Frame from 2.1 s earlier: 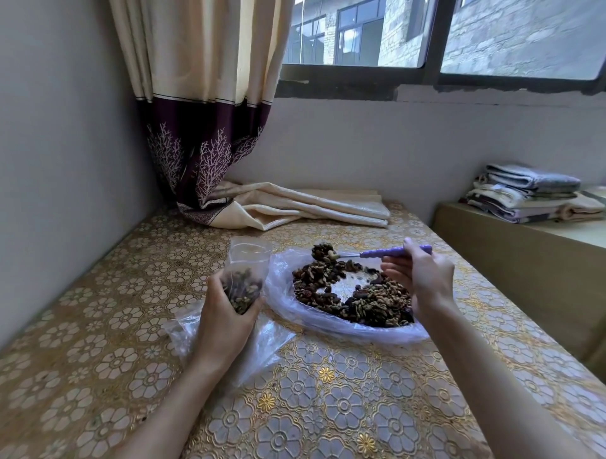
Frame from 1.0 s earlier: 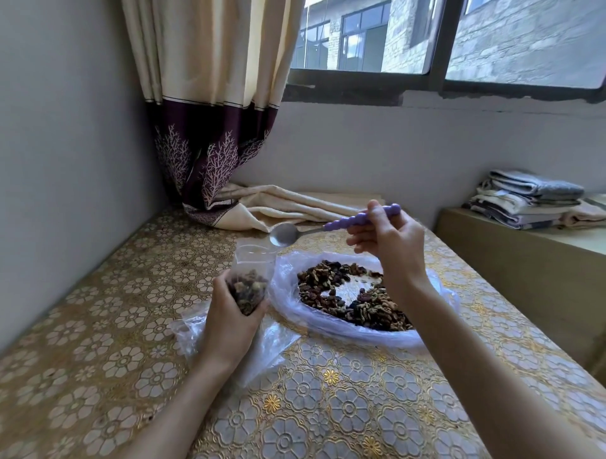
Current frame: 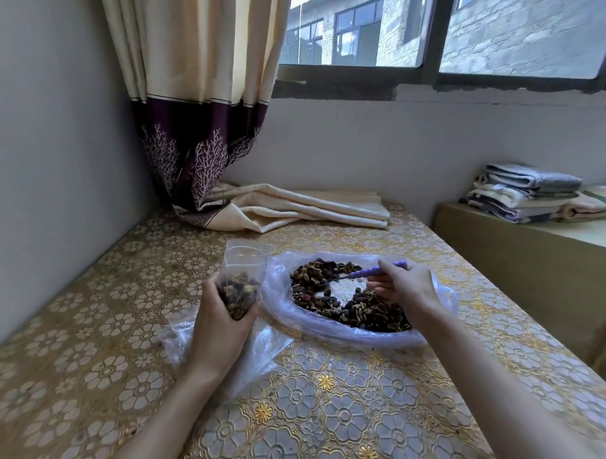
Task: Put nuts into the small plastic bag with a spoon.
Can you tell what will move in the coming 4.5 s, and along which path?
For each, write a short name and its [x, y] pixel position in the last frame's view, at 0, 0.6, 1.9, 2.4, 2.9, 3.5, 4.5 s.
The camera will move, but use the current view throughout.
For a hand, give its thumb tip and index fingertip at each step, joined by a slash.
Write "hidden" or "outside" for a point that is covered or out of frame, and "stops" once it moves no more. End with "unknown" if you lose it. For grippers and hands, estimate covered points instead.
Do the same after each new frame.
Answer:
metal spoon with purple handle: [362, 274] [358, 277] [294, 228] [386, 253] [368, 266] [354, 274] [289, 233]
right hand: [380, 262]/[370, 274] [383, 268]/[371, 276] [323, 203]/[317, 216] [405, 225]/[401, 242] [389, 243]/[381, 257] [382, 264]/[372, 273] [314, 206]/[307, 220]

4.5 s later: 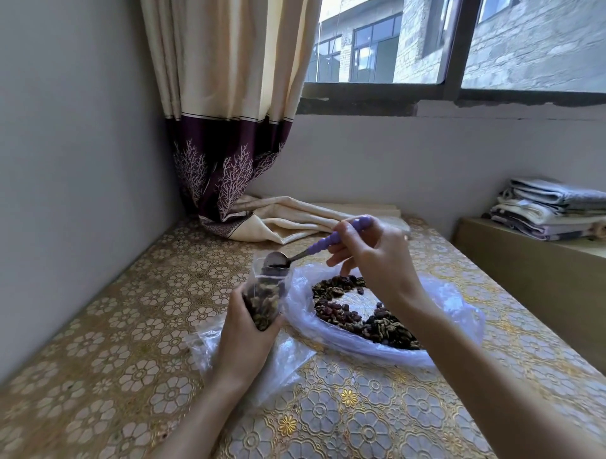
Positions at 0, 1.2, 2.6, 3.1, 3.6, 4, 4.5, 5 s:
metal spoon with purple handle: [316, 247] [390, 295] [331, 260] [388, 255] [375, 292] [366, 297] [384, 287] [354, 249]
right hand: [341, 222]/[334, 235] [414, 267]/[406, 285] [356, 238]/[346, 255] [416, 232]/[406, 248] [398, 267]/[388, 287] [388, 283]/[379, 295] [413, 270]/[401, 282] [392, 228]/[374, 244]

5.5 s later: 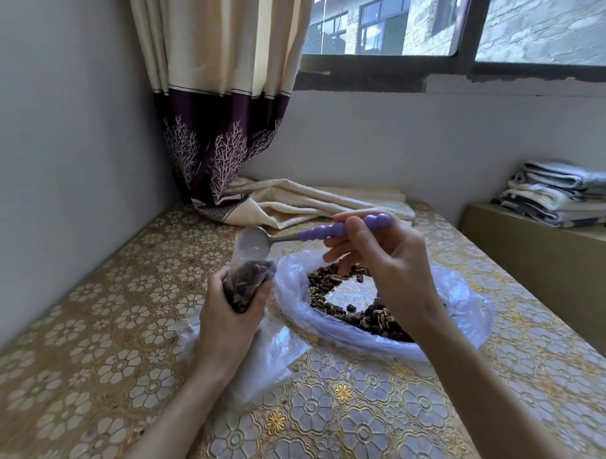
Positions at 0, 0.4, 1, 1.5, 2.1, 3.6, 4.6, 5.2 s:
metal spoon with purple handle: [312, 234] [375, 254] [356, 282] [378, 274] [364, 228] [411, 254] [411, 267] [367, 218]
small zip bag of nuts: [247, 282] [249, 283] [250, 283] [254, 284] [267, 289] [256, 293] [259, 293] [265, 291]
left hand: [274, 286]/[245, 271] [271, 288]/[243, 267] [272, 288]/[246, 269] [277, 291]/[252, 272] [293, 304]/[263, 270] [279, 293]/[256, 282] [281, 294]/[260, 282] [289, 304]/[265, 283]
right hand: [349, 217]/[335, 226] [404, 224]/[393, 241] [379, 263]/[368, 278] [407, 259]/[395, 269] [404, 205]/[389, 221] [429, 224]/[423, 236] [422, 249]/[416, 258] [391, 194]/[385, 204]

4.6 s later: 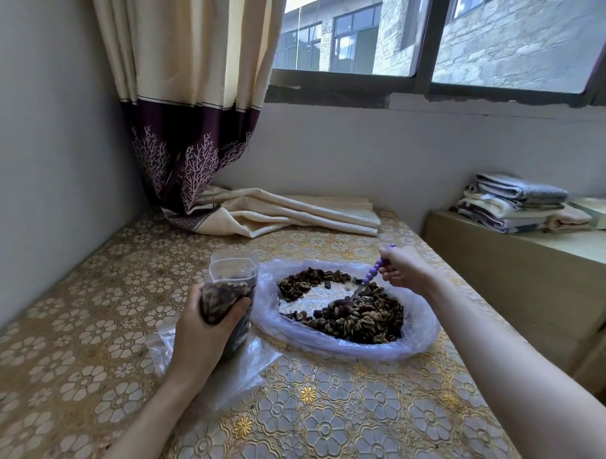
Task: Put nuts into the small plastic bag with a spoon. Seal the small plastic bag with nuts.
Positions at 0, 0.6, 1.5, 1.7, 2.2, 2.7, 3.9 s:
metal spoon with purple handle: [370, 274] [328, 231] [305, 209] [347, 256] [366, 302] [418, 319] [418, 319]
small zip bag of nuts: [228, 303] [235, 301] [224, 309] [237, 310] [250, 318] [276, 346] [300, 351]
left hand: [249, 303]/[229, 293] [258, 313]/[235, 293] [240, 295]/[231, 283] [252, 296]/[244, 278] [260, 304]/[258, 274] [288, 312]/[283, 283] [289, 311]/[299, 307]
right hand: [383, 256]/[378, 265] [354, 206]/[347, 216] [347, 179]/[335, 194] [382, 236]/[372, 246] [390, 275]/[395, 294] [296, 298]/[289, 283] [322, 318]/[310, 310]

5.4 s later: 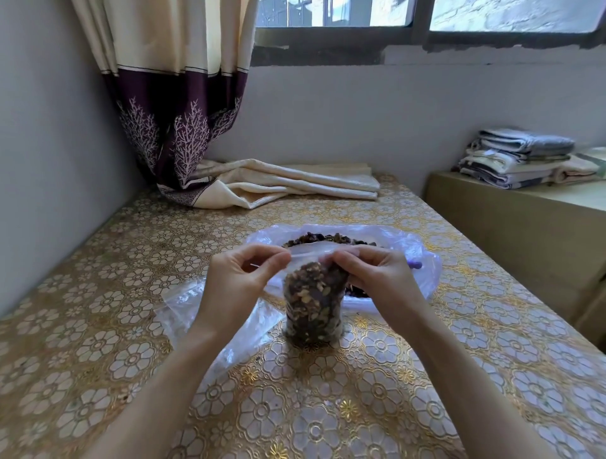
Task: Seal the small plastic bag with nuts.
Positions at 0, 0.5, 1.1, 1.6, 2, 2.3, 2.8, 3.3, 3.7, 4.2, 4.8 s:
left hand: [293, 261]/[294, 255] [281, 263]/[281, 258] [283, 263]/[290, 262] [287, 267]/[292, 267] [294, 269]/[296, 271] [295, 268]/[301, 274] [302, 272]/[308, 273] [312, 273]/[314, 271] [314, 275]/[316, 274] [311, 272]/[307, 271] [288, 258]/[275, 263]
right hand: [336, 256]/[324, 262] [356, 254]/[341, 254] [344, 257]/[343, 259] [341, 259]/[339, 262] [338, 259]/[335, 262] [332, 261]/[330, 263] [326, 267]/[325, 268] [319, 270]/[320, 271] [318, 273]/[319, 273] [330, 273]/[335, 275] [344, 255]/[341, 260]

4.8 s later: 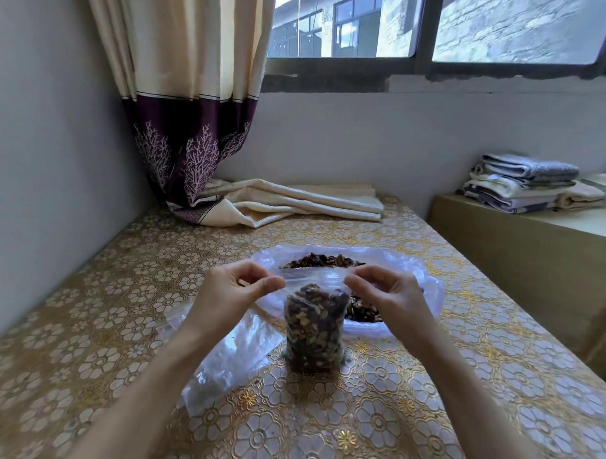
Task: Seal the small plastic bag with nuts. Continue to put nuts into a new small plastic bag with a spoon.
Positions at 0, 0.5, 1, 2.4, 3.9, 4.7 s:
small zip bag of nuts: [315, 322] [298, 318] [269, 217] [312, 216] stops
empty small clear zip bag: hidden hidden hidden [228, 346] [285, 247] [289, 245]
left hand: [289, 281]/[276, 286] [306, 321]/[297, 294] [249, 240]/[259, 223] [213, 307]/[222, 272] [303, 243]/[288, 229] [303, 253]/[298, 230]
right hand: [345, 279]/[342, 284] [334, 273]/[317, 273] [279, 228]/[291, 217] [264, 263]/[259, 259] [281, 221]/[282, 237] [272, 237]/[274, 244]

